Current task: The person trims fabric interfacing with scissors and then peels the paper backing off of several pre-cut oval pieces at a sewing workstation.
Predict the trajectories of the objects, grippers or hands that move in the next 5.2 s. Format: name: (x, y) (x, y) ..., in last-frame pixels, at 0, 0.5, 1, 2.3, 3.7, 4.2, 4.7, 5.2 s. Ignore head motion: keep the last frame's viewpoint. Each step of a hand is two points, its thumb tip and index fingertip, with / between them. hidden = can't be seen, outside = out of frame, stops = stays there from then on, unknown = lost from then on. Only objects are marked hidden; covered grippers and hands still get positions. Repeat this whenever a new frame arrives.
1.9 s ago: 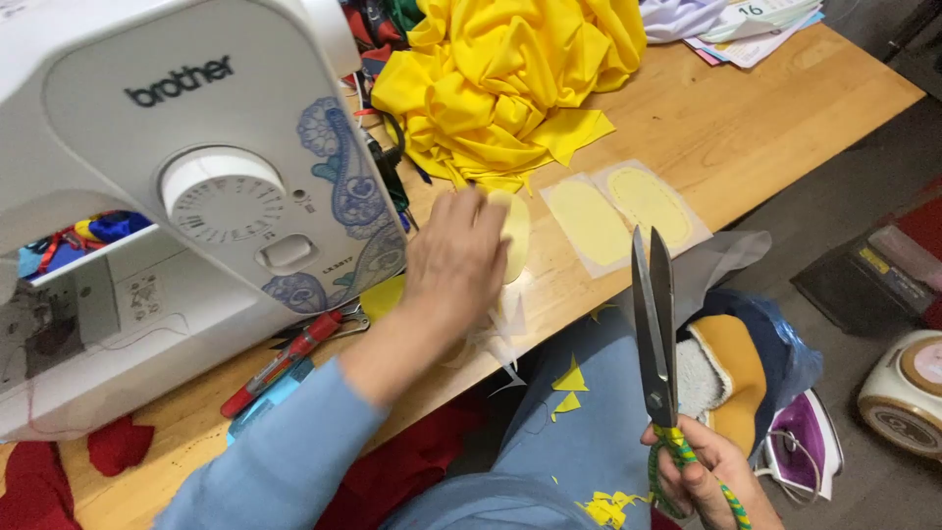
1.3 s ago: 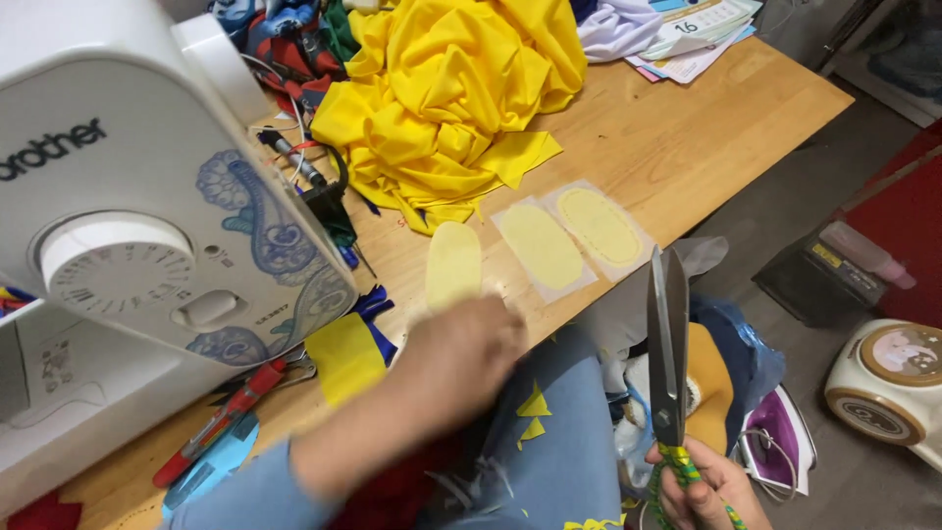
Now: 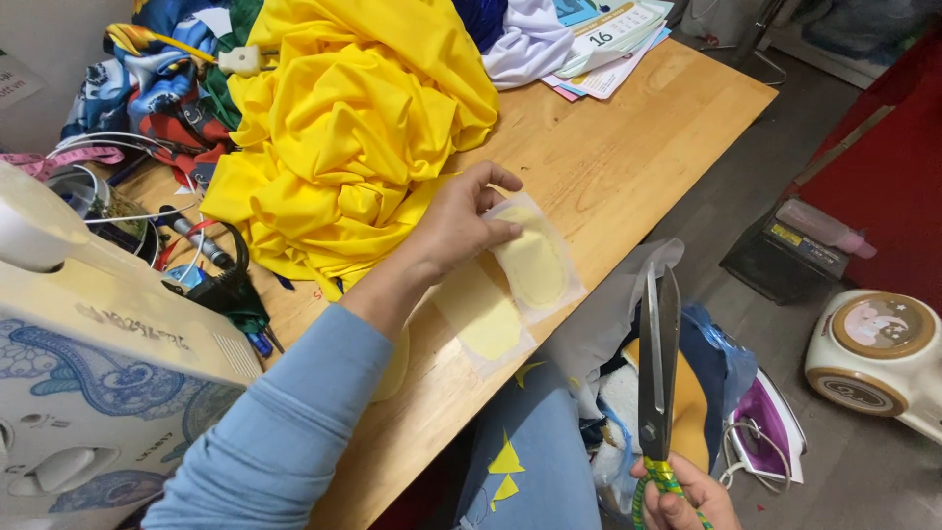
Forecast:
large scissors with green-yellow handles: (656, 439) (651, 445) (639, 450) (630, 453) (624, 348) (567, 223) (511, 239) (511, 239)
yellow oval on white interfacing sheet: (531, 259) (544, 324) (483, 319) (482, 324) (447, 401) (353, 519) outside (388, 483)
left hand: (520, 232)/(518, 193) (518, 265)/(505, 255) (462, 276)/(457, 255) (449, 286)/(455, 285) (427, 359)/(392, 341) (347, 469)/(301, 432) (314, 516)/(291, 465) (321, 470)/(302, 480)
right hand: (658, 486)/(632, 467) (653, 494)/(628, 474) (642, 501)/(617, 479) (636, 504)/(609, 481) (613, 405)/(638, 363) (564, 275)/(585, 230) (472, 275)/(480, 272) (448, 439)/(439, 430)

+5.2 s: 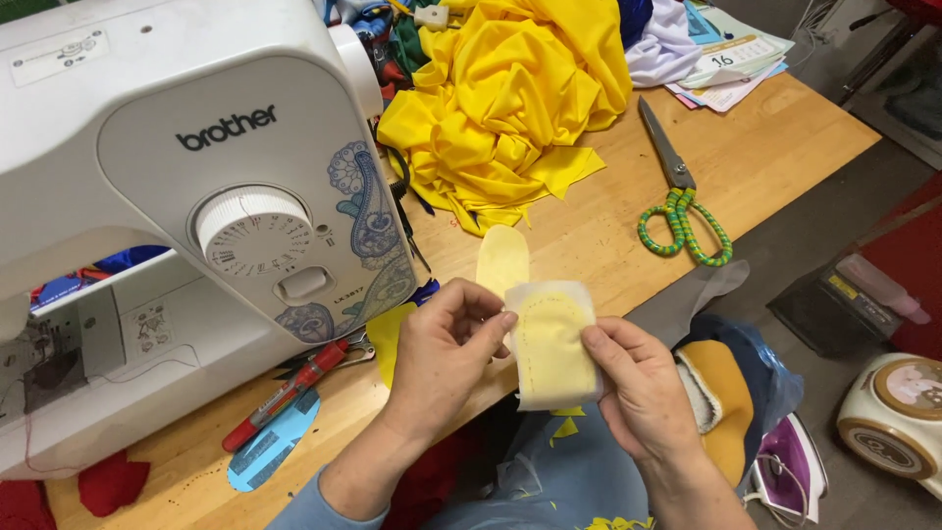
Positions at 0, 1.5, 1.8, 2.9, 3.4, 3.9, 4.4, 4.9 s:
yellow oval on white interfacing sheet: (553, 346) (560, 352) (551, 377) (536, 419) (520, 402) (515, 382) (511, 365) (507, 371)
yellow oval on white interfacing sheet: hidden (471, 350) (539, 341) (533, 318) (525, 315) (525, 322) hidden hidden
left hand: (513, 318)/(500, 320) (451, 357)/(433, 333) (528, 375)/(517, 325) (512, 396)/(504, 386) (500, 360)/(490, 355) (494, 353)/(482, 353) (479, 339)/(473, 338) (475, 342)/(466, 338)
right hand: (589, 334)/(579, 328) (599, 342)/(593, 334) (576, 357)/(569, 343) (529, 373)/(539, 324) (547, 367)/(575, 323) (551, 365)/(549, 351) (546, 369)/(534, 325) (543, 385)/(529, 336)

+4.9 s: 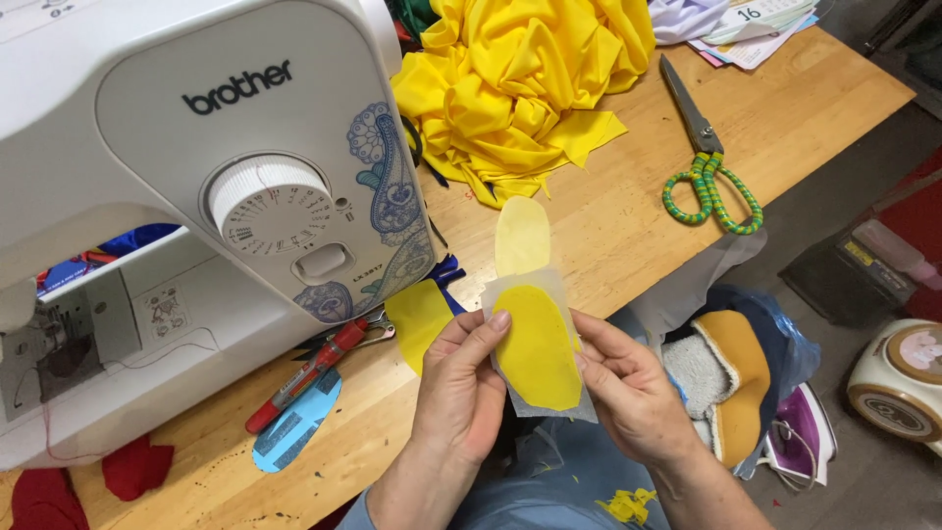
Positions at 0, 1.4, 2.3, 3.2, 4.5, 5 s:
yellow oval on white interfacing sheet: (536, 346) (550, 360) (540, 354) (545, 343) (595, 385) (585, 371)
left hand: (502, 317)/(492, 313) (508, 342)/(507, 330) (503, 308)/(488, 305) (518, 298)/(533, 287) (568, 366)/(556, 364) (556, 351)/(540, 351)
right hand: (574, 360)/(557, 310) (574, 378)/(560, 333) (561, 364)/(543, 337) (576, 359)/(563, 321) (638, 383)/(635, 333) (626, 370)/(621, 311)

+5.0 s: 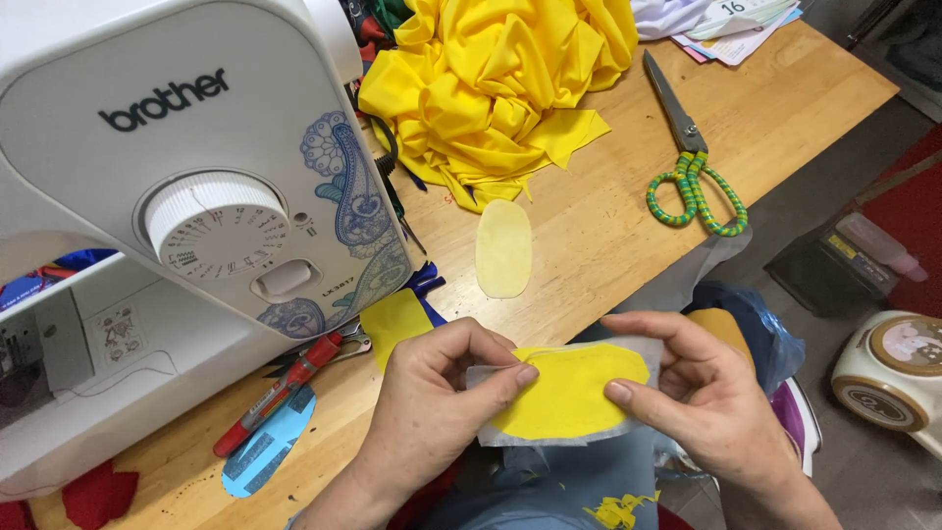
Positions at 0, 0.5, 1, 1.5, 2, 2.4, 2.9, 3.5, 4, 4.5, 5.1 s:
yellow oval on white interfacing sheet: (565, 392) (565, 403) (566, 409) (528, 348) (524, 358) (549, 366) (564, 415) (563, 467) (560, 459) (563, 426) (567, 414)
yellow oval on white interfacing sheet: hidden (575, 360) (561, 370) (562, 396) (534, 406) (527, 416) (591, 374) (578, 392) (568, 405) hidden hidden
left hand: (534, 372)/(518, 373) (523, 383)/(531, 376) (510, 394)/(535, 389) (499, 346)/(501, 343) (487, 353)/(505, 336) (543, 345)/(551, 339) (514, 420)/(528, 414) (554, 434)/(553, 410) (536, 422)/(520, 426) (526, 402)/(510, 405) (539, 393)/(521, 391)
right hand: (608, 389)/(603, 326) (587, 414)/(569, 337) (585, 411)/(577, 377) (574, 417)/(550, 347) (556, 424)/(521, 377) (537, 425)/(513, 402) (588, 413)/(549, 363) (590, 454)/(550, 413) (603, 415)/(576, 424) (635, 372)/(558, 389) (579, 412)/(572, 413)

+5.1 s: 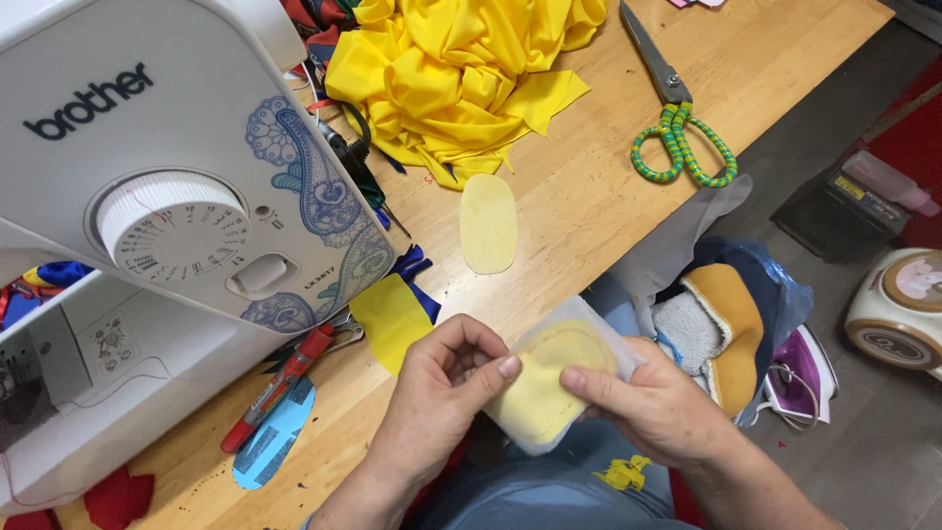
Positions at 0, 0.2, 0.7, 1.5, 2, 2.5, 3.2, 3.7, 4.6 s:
yellow oval on white interfacing sheet: (553, 380) (552, 390) (557, 393) (547, 409) (561, 429) (575, 447) (599, 359) (612, 373) (583, 369)
yellow oval on white interfacing sheet: hidden hidden (551, 345) (568, 363) (579, 376) (598, 387) (582, 358) (571, 340) hidden
left hand: (522, 361)/(504, 361) (542, 375)/(527, 364) (537, 380)/(528, 371) (526, 365)/(519, 364) (536, 394)/(546, 388) (565, 408)/(559, 404) (535, 397)/(512, 389) (517, 384)/(497, 385) (497, 347)/(482, 348)
right hand: (565, 377)/(560, 378) (563, 376)/(573, 401) (616, 344)/(588, 363) (587, 442)/(582, 386) (601, 397)/(595, 389) (628, 401)/(618, 395) (668, 313)/(657, 306) (697, 348)/(692, 324) (664, 360)/(667, 346)

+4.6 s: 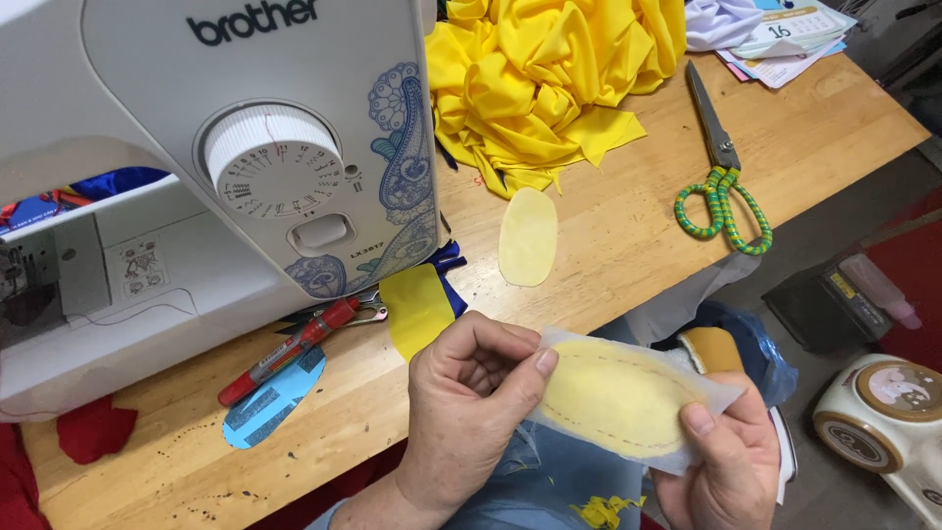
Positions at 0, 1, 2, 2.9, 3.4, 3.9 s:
large scissors with green-yellow handles: (724, 162) (724, 162) (724, 162) (729, 156) (757, 198) (641, 417)
yellow oval on white interfacing sheet: (621, 399) (608, 388) (566, 351) (548, 328) (536, 336) (572, 382)
left hand: (551, 358)/(536, 356) (601, 394)/(593, 356) (556, 318)/(548, 343) (530, 295)/(523, 319) (514, 306)/(498, 336) (556, 330)/(555, 345)
right hand: (694, 408)/(697, 394) (641, 374)/(639, 365) (730, 214)/(732, 212) (697, 199)/(732, 162) (731, 227)/(744, 200) (613, 481)/(605, 411)

